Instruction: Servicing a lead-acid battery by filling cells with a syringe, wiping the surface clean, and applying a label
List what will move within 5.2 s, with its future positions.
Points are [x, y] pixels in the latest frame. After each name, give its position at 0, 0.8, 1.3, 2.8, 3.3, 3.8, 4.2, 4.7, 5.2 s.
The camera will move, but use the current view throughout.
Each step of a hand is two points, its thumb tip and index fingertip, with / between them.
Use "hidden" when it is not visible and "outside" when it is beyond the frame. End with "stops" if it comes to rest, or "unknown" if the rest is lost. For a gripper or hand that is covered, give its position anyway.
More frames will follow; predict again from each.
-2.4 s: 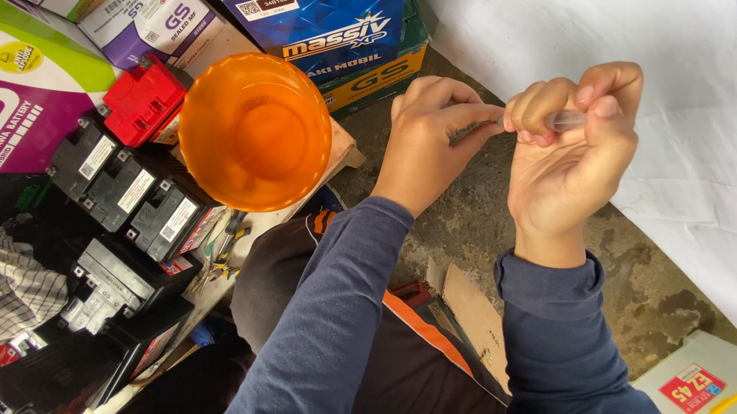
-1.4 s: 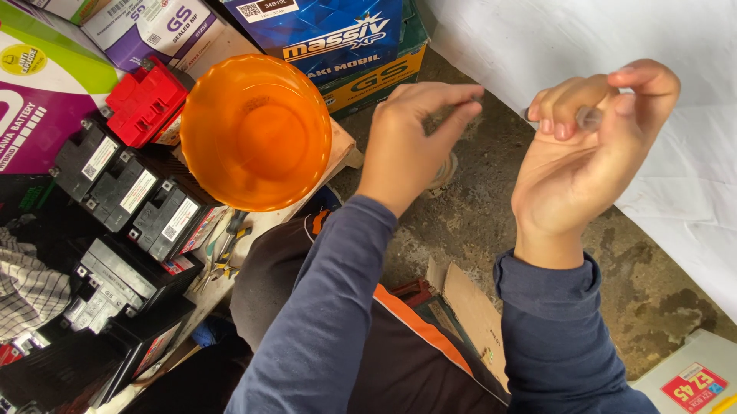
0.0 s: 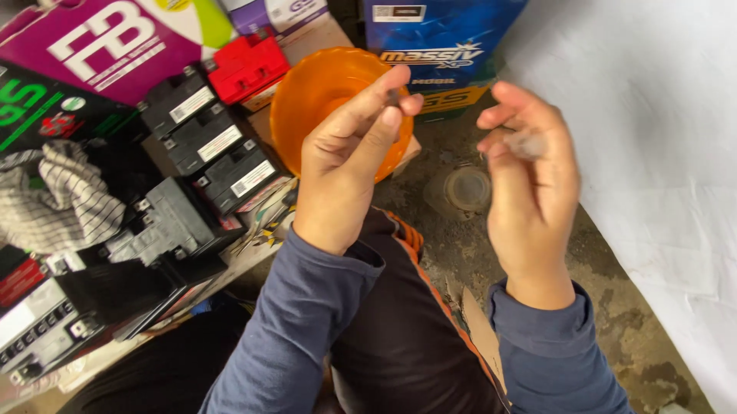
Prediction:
clear plastic syringe with needle: [516, 143] [337, 194] [291, 257] [266, 314] [280, 296] [227, 332] [197, 340] [142, 355] [118, 363]
left hand: [394, 122]/[399, 76] [283, 251]/[266, 224] [244, 314]/[225, 291] [223, 355]/[177, 324] [192, 357]/[168, 336] [224, 351]/[218, 339] [202, 353]/[197, 338] [150, 384]/[142, 362] [137, 380]/[105, 363]
right hand: [493, 148]/[502, 86] [353, 184]/[362, 141] [303, 249]/[311, 210] [287, 291]/[294, 287] [286, 285]/[295, 277] [214, 339]/[203, 294] [182, 344]/[160, 312] [128, 338]/[111, 307] [108, 373]/[83, 343]

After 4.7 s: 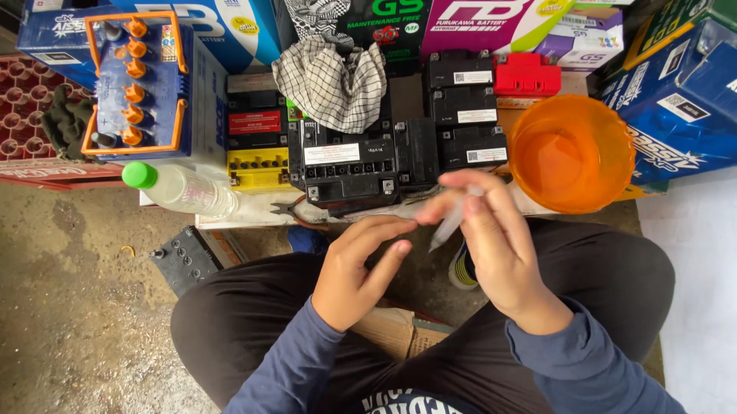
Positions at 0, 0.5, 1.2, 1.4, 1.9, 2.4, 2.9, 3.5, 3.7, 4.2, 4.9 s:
clear plastic syringe with needle: [453, 220] [424, 214] [424, 102] [425, 100] [409, 110] [398, 126] [398, 122] [402, 117] [405, 117] [411, 112] [424, 96]
left hand: [409, 245]/[416, 226] [419, 235]/[414, 208] [336, 126]/[338, 114] [343, 118]/[347, 106] [355, 115]/[362, 105] [345, 106]/[360, 110] stops
right hand: [473, 200]/[443, 172] [423, 216]/[400, 184] [444, 88]/[421, 76] [446, 88]/[423, 82] [426, 99]/[401, 94] [409, 115]/[389, 122] [412, 110]/[395, 121] [420, 94]/[400, 121] [426, 93]/[403, 121] [438, 89]/[406, 129] [487, 70]/[420, 111]

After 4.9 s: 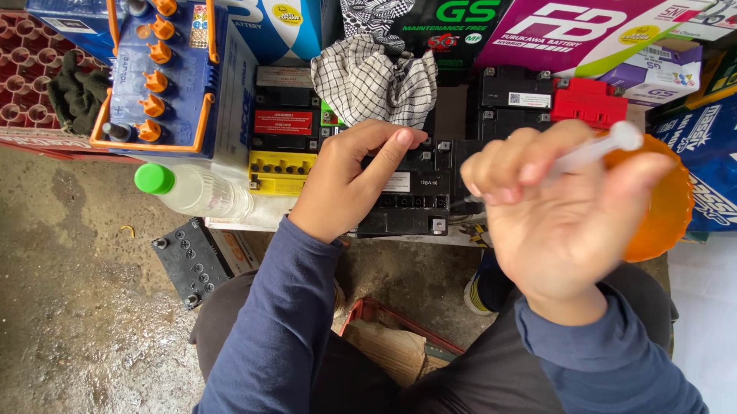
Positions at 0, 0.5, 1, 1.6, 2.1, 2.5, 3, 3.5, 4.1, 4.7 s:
clear plastic syringe with needle: [547, 169] [553, 250] [538, 254] [539, 182] [499, 167] [447, 186] [452, 180] stops
left hand: [407, 138]/[419, 140] [407, 136]/[419, 139] [406, 135]/[417, 139] [398, 133]/[416, 142] [394, 130]/[416, 134] [405, 180]/[435, 152] [437, 208]/[452, 182] [433, 207]/[447, 186] [436, 205]/[451, 183] [435, 205]/[453, 184]
right hand: [658, 163]/[532, 182] [626, 223]/[555, 276] [556, 237]/[528, 249] [574, 176]/[549, 141] [525, 160]/[499, 143] [448, 188]/[438, 169] [454, 189]/[448, 155] [449, 186]/[449, 168] [446, 178]/[462, 164] [445, 177]/[467, 166]

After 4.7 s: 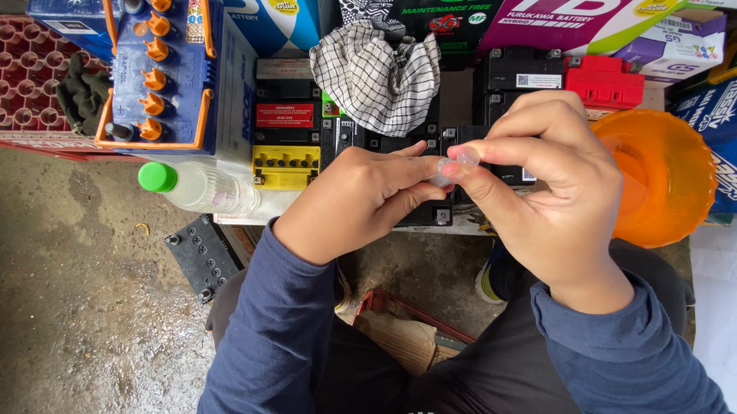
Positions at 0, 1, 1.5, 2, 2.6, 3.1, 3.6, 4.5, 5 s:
clear plastic syringe with needle: [447, 170] [453, 168] [442, 172] [443, 168] [446, 169] [450, 171] [457, 173] [464, 175] [464, 176]
left hand: [434, 196]/[452, 173] [446, 188]/[449, 156] [446, 205]/[441, 157] [443, 197]/[439, 167] [447, 201]/[437, 171] [445, 206]/[437, 178] [450, 210]/[444, 177] stops
right hand: [443, 167]/[465, 154] [449, 173]/[479, 166] [451, 178]/[466, 158] [449, 169]/[463, 154] [455, 165]/[472, 153] [465, 166]/[482, 150] [478, 159]/[498, 151] [487, 161]/[511, 150] [491, 162]/[512, 149]

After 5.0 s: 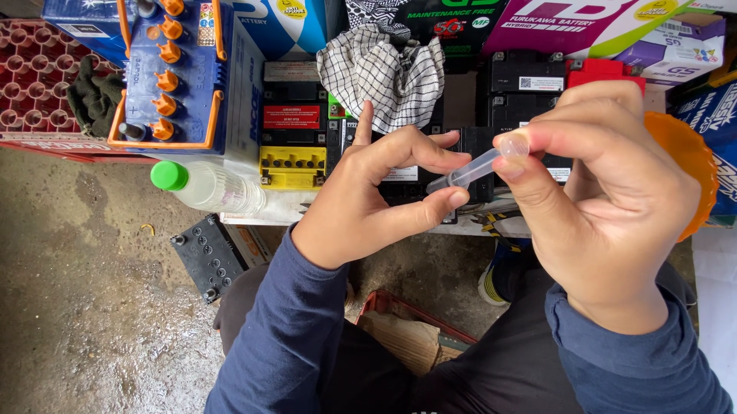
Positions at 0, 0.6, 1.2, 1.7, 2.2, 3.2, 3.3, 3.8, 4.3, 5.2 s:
clear plastic syringe with needle: [468, 173] [516, 165] [524, 177] [525, 183] [313, 347] [354, 295] [470, 221] [477, 161] [429, 167] [429, 165]
left hand: [457, 209]/[448, 179] [463, 198]/[477, 112] [463, 203]/[453, 105] [499, 316]/[497, 312] [510, 268]/[515, 268] [411, 273]/[397, 256] [454, 211]/[504, 166] [425, 329]/[463, 330] [342, 187]/[351, 163] [414, 192]/[424, 166]
right hand: [494, 158]/[514, 145] [565, 153]/[652, 71] [502, 192]/[686, 146] [489, 214]/[716, 163] [322, 357]/[418, 309] [365, 297]/[381, 249] [477, 224]/[484, 179] [501, 161]/[523, 104] [442, 165]/[442, 123] [438, 166]/[440, 147]

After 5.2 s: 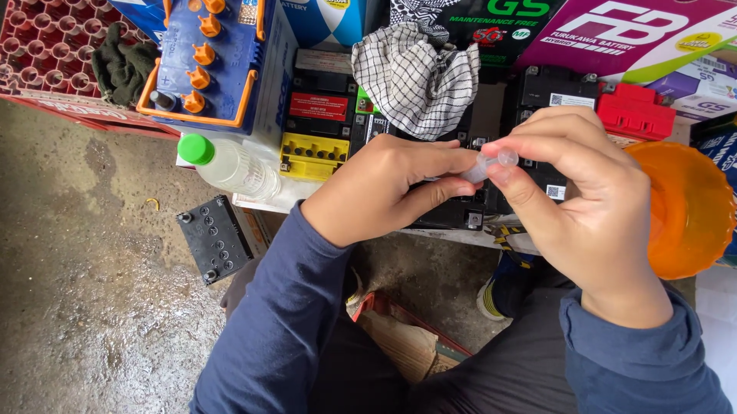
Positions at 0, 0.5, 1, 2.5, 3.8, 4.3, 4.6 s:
clear plastic syringe with needle: [481, 168] [484, 167] [493, 168] [513, 161] [508, 175] [494, 168] [401, 140]
left hand: [463, 193]/[478, 168] [464, 191]/[477, 170] [463, 193]/[476, 173] [461, 197]/[487, 166] [500, 212]/[508, 181] [480, 202]/[507, 129] [423, 176]/[318, 42]
right hand: [490, 170]/[496, 151] [484, 174]/[505, 152] [502, 164]/[521, 145] [561, 134]/[596, 110] [545, 149]/[577, 128] [542, 185]/[604, 112] [551, 160]/[596, 104]

